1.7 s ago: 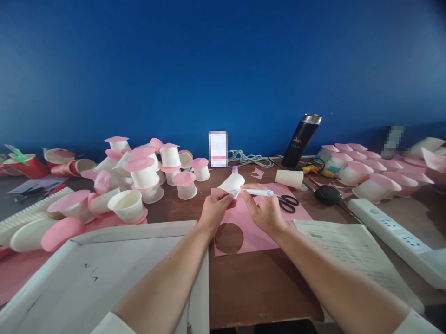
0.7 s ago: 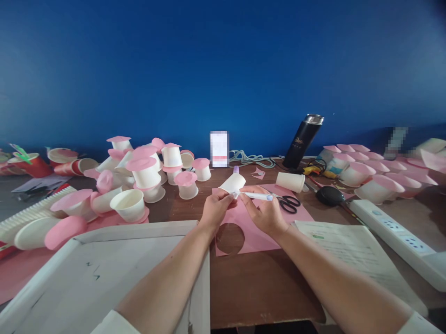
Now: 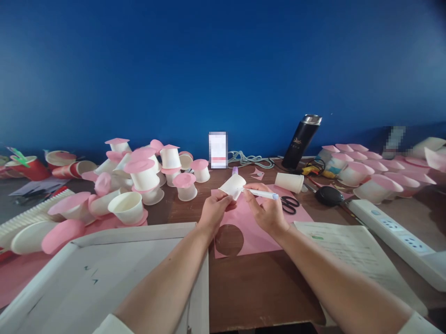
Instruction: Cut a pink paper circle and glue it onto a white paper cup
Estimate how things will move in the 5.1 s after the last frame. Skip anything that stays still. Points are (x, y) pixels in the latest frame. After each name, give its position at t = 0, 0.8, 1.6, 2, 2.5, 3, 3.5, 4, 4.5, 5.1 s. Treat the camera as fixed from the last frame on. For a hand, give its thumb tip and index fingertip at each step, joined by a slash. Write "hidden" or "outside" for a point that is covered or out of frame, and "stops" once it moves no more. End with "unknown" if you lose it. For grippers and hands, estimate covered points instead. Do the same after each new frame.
right hand: (247, 192)/(244, 189) (245, 195)/(242, 191) (243, 196)/(240, 193) (242, 196)/(239, 193) (242, 195)/(239, 194) (243, 196)/(241, 193) (243, 197)/(241, 195) (243, 196)/(241, 194) (242, 198)/(240, 197) (247, 194)/(244, 191)

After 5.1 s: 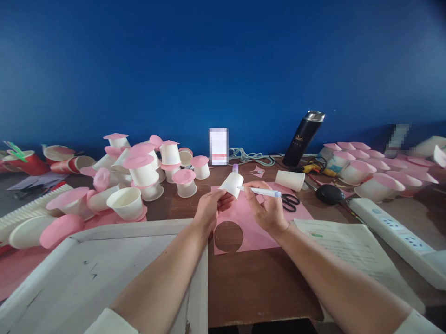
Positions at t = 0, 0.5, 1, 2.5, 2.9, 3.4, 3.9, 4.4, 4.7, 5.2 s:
left hand: (226, 190)/(229, 191) (227, 190)/(231, 191) (231, 190)/(232, 193) (234, 193)/(235, 199) (233, 192)/(234, 199) (234, 193)/(235, 200) stops

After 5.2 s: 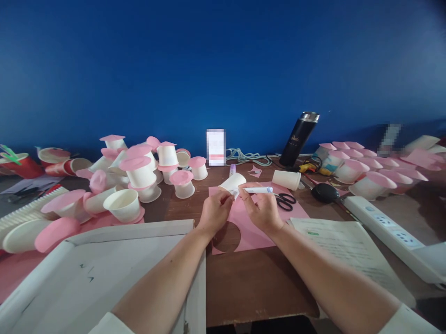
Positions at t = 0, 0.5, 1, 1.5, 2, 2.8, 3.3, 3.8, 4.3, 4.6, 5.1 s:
left hand: (232, 197)/(234, 203) (232, 197)/(234, 203) (232, 196)/(233, 203) (232, 190)/(233, 196) (232, 190)/(232, 194) (235, 193)/(236, 199) (234, 191)/(234, 196) (232, 190)/(232, 195) (233, 191)/(232, 196) (236, 192)/(235, 198) (230, 188)/(230, 192)
right hand: (242, 191)/(239, 190) (241, 192)/(237, 194) (241, 192)/(237, 192) (248, 188)/(245, 182) (241, 192)/(237, 190) (239, 194)/(234, 190) (241, 193)/(236, 192) stops

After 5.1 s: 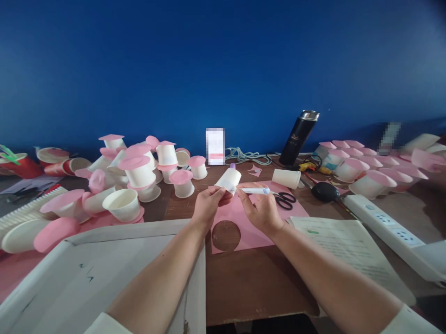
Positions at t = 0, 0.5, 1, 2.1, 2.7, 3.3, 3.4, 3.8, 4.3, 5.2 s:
white paper cup: (229, 181) (230, 183) (231, 183) (236, 181) (237, 188) (230, 192) (230, 191) (229, 187) stops
left hand: (229, 187)/(230, 192) (231, 188)/(231, 193) (229, 189)/(229, 192) (233, 189)/(234, 196) (232, 187)/(237, 187) (219, 179)/(231, 185) (218, 179)/(232, 183) (218, 180)/(228, 182) (221, 184)/(227, 182) (222, 183)/(229, 183)
right hand: (241, 191)/(236, 191) (242, 190)/(237, 189) (246, 187)/(242, 182) (250, 180)/(254, 175) (248, 181)/(250, 176) (239, 189)/(241, 180) (239, 189)/(244, 177) (246, 187)/(242, 179) stops

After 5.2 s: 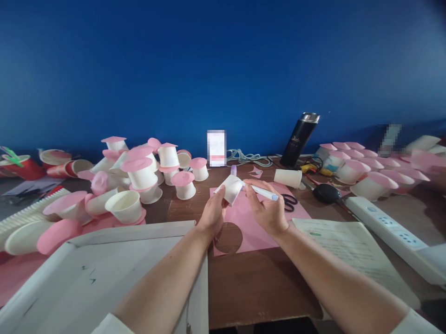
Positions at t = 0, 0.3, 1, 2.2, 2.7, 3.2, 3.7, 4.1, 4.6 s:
left hand: (224, 185)/(231, 185) (224, 185)/(231, 185) (224, 186)/(231, 185) (222, 185)/(226, 184) (223, 186)/(226, 185) (219, 186)/(220, 185) stops
right hand: (249, 189)/(246, 183) (248, 189)/(244, 183) (247, 190)/(243, 186) (249, 189)/(246, 183) (248, 188)/(245, 183) (248, 190)/(243, 185) (247, 191)/(243, 186) (246, 192)/(241, 187) (243, 194)/(238, 191)

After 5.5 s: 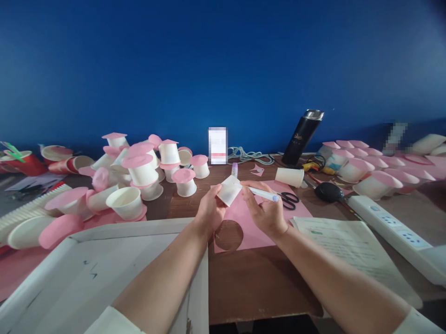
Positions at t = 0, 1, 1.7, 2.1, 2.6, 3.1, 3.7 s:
white and purple glue pen: (263, 193) (259, 194) (258, 186) (255, 188) (265, 193) (264, 192) (261, 194)
left hand: (222, 184)/(224, 183) (220, 183)/(221, 181) (225, 179)/(233, 181) (238, 189)/(237, 184) (236, 189)/(233, 184) stops

